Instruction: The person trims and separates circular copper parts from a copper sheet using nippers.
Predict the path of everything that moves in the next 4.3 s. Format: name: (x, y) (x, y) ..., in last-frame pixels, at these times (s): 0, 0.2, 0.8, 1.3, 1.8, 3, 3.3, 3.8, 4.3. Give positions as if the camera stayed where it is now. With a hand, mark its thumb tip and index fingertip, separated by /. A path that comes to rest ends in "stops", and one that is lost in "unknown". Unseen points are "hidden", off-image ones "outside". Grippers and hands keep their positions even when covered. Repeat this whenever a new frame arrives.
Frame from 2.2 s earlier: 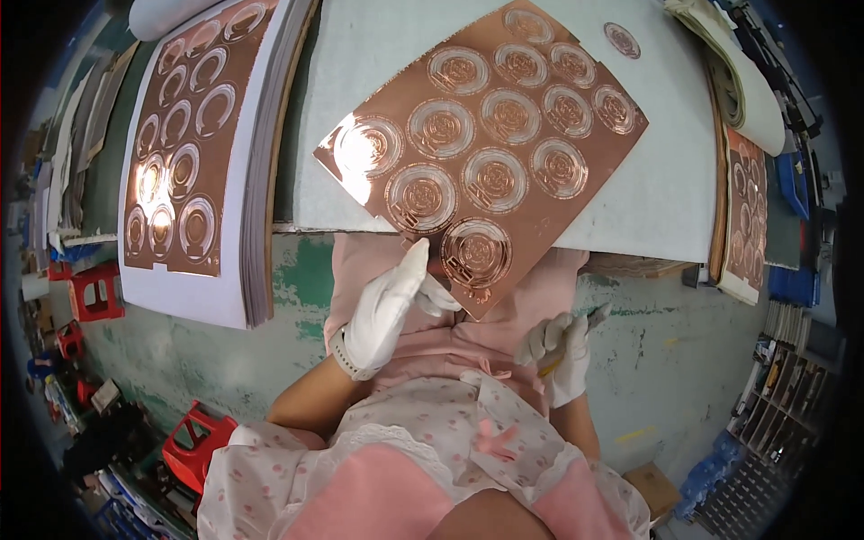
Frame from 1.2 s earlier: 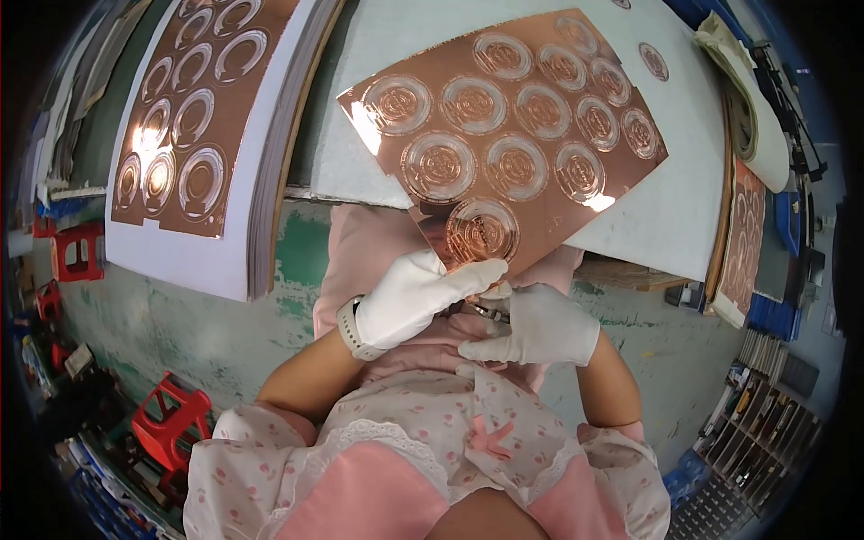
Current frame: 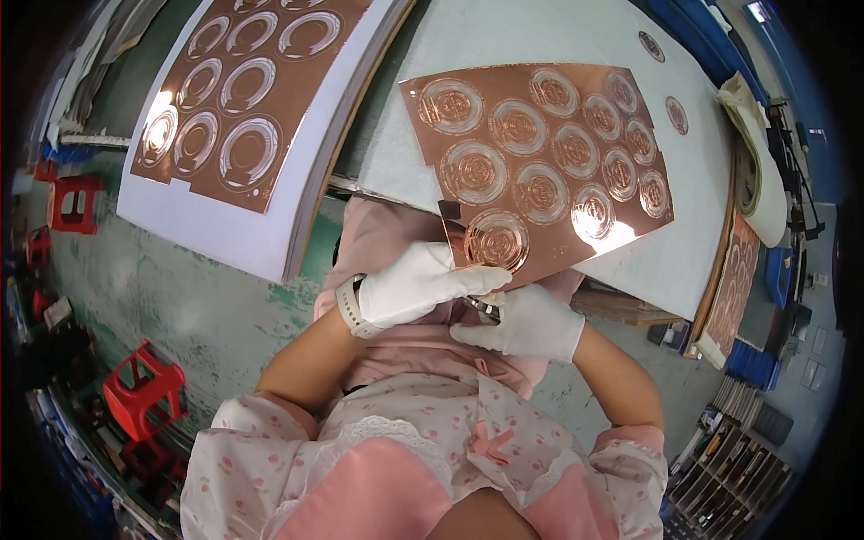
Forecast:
copper sheet with circular parts: (551, 162) (548, 159) (544, 153) (547, 150) (549, 147) (550, 167) (531, 183) (579, 206) (579, 202)
yellow-handled nippers: (489, 310) (481, 307) (484, 301) (481, 298) (472, 290) (532, 323) (549, 331) (645, 337) (595, 367)
left hand: (493, 278)/(505, 276) (486, 269)/(498, 265) (483, 262)/(496, 264) unknown
right hand: (467, 338)/(472, 310) (464, 334)/(476, 305) (468, 329)/(472, 290) (458, 322)/(467, 297) (456, 310)/(459, 298) (506, 317)/(498, 321) (519, 318)/(522, 333) (653, 312)/(641, 321) (563, 362)/(567, 359)

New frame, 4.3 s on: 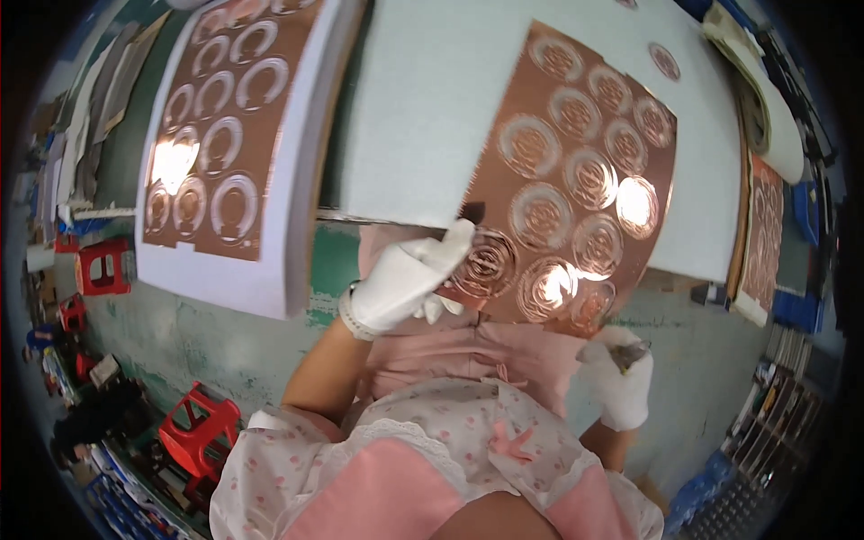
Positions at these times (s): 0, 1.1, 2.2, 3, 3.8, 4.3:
copper sheet with circular parts: (578, 186) (563, 198) (575, 188) (560, 181) (548, 159) (548, 162)
yellow-handled nippers: (626, 355) hidden (483, 349) (648, 327) (524, 372) (500, 364)
left hand: (468, 225)/(458, 278) (481, 270)/(483, 330) (378, 71)/(383, 74) (495, 255)/(486, 222) (533, 316)/(539, 302) (499, 298)/(507, 287)
right hand: (592, 354)/(596, 350) (655, 292)/(651, 293) (466, 355)/(464, 337) (635, 310)/(621, 314) (505, 383)/(509, 360) (480, 388)/(492, 362)

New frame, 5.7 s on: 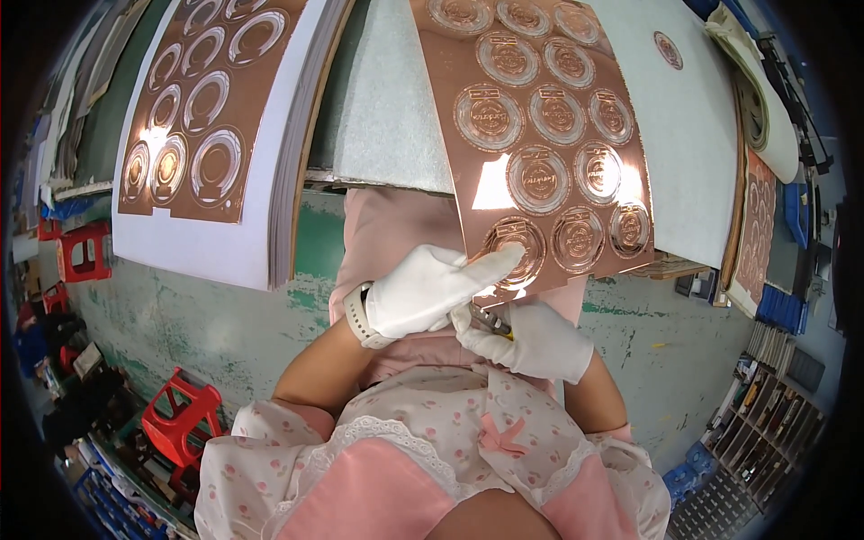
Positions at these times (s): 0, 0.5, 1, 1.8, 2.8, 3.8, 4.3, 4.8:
yellow-handled nippers: (493, 323) (500, 332) (503, 334) (504, 336) (506, 337) (510, 336) stops
left hand: (490, 274)/(505, 260) (498, 276)/(517, 255) (502, 280)/(517, 258) (519, 263)/(497, 294) (486, 298)/(514, 259) (529, 265)/(521, 294) (534, 268)/(525, 295) (510, 290)/(534, 276)
right hand: (471, 341)/(483, 329) (474, 338)/(475, 346) (472, 360)/(491, 346) (476, 348)/(498, 349) (479, 353)/(499, 346) (483, 355)/(491, 337) (485, 343)/(498, 348) (487, 350)/(503, 348)

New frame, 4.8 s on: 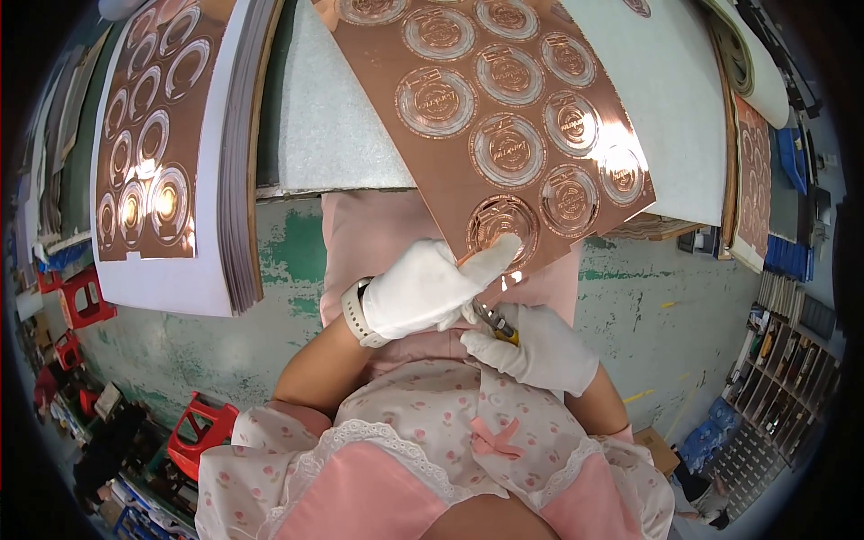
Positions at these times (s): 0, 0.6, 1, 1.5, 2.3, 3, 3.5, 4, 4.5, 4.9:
copper sheet with circular parts: (504, 94) (503, 93) (503, 93) (504, 94) (509, 106) (488, 88) (547, 87) (535, 84) stops
yellow-handled nippers: (499, 324) (500, 323) (499, 322) (500, 323) (512, 307) (579, 252) (549, 246) (611, 250) (578, 241) (623, 245)
left hand: (488, 277)/(513, 258) (508, 261)/(491, 284) (493, 273)/(510, 265) (506, 253)/(497, 281) (537, 242)/(541, 228) (564, 302)/(580, 266) (582, 207)/(642, 159) (581, 209)/(632, 162) (589, 210)/(638, 165) (591, 210)/(636, 163)
right hand: (471, 343)/(493, 337) (470, 348)/(490, 332) (469, 347)/(491, 335) (472, 346)/(487, 328) (493, 292)/(503, 273) (570, 234)/(567, 253) (553, 241)/(560, 245) (598, 238)/(598, 240) (578, 228)/(577, 234) (603, 230)/(601, 240)

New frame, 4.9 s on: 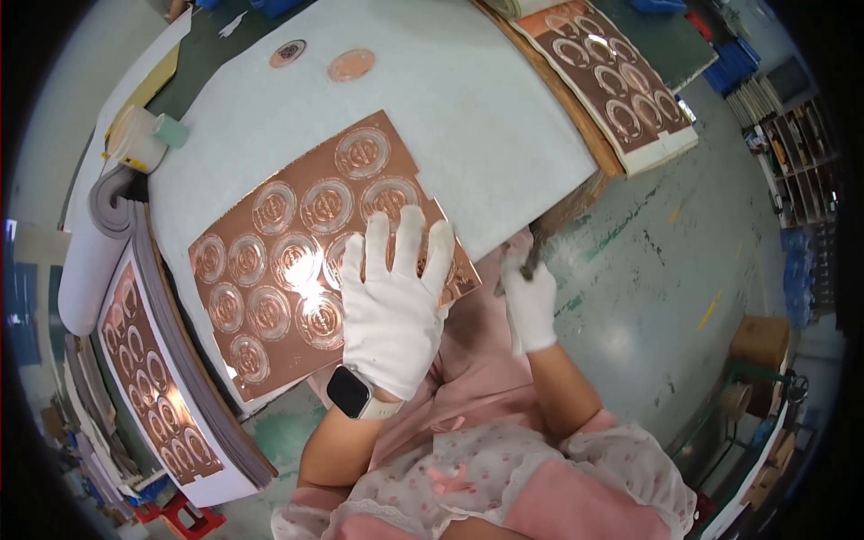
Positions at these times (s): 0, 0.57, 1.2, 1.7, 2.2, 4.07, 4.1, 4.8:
copper sheet with circular parts: (311, 256) (312, 258) (341, 235) (345, 242) (360, 241) (409, 269) (406, 270) (298, 259)
yellow-handled nippers: (531, 263) (529, 255) (533, 265) (537, 276) (565, 247) (560, 297) (559, 296) (342, 295)
left hand: (441, 292)/(440, 225) (445, 291)/(440, 222) (474, 312)/(453, 260) (332, 402)/(354, 373) (343, 364)/(378, 375) (437, 374)/(450, 387) (437, 374)/(451, 387) (316, 442)/(327, 424)
right hand: (501, 268)/(507, 277) (498, 264)/(502, 272) (484, 313)/(493, 309) (517, 247)/(507, 257) (568, 211)/(548, 221) (509, 296)/(538, 301) (509, 296)/(539, 300) (456, 180)/(465, 186)

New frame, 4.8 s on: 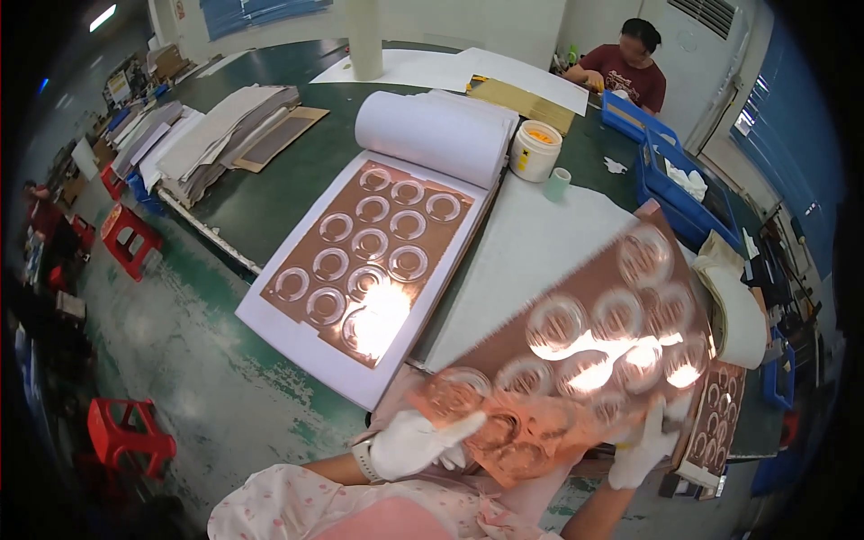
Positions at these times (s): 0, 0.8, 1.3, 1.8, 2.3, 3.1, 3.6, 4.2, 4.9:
copper sheet with circular parts: (594, 364) (369, 253) (381, 254) (381, 254) (381, 254) (381, 254) hidden hidden hidden
yellow-handled nippers: (548, 387) (463, 231) (539, 248) (526, 256) (517, 253) (516, 245) (495, 244) (541, 259) (565, 299)
white paper page: (432, 138) (432, 138) (432, 138) (424, 132) (416, 133) (430, 178) (661, 336) stops
copper sheet with circular parts: (717, 416) (717, 416) (717, 416) (717, 416) (717, 416) (717, 416) (717, 416) (717, 417) (777, 325)
left hand: (469, 432)/(479, 431) (315, 312)/(315, 305) (362, 191)/(358, 188) (504, 134)/(497, 128) (503, 130)/(497, 126) (236, 220)/(167, 171) unknown
right hand: (653, 404)/(651, 409) (451, 235)/(464, 249) (548, 223)/(541, 239) (536, 222)/(529, 239) (527, 221)/(522, 239) (516, 227)/(512, 239) (499, 217)/(493, 234) (565, 244)/(559, 257) (564, 279)/(559, 298)

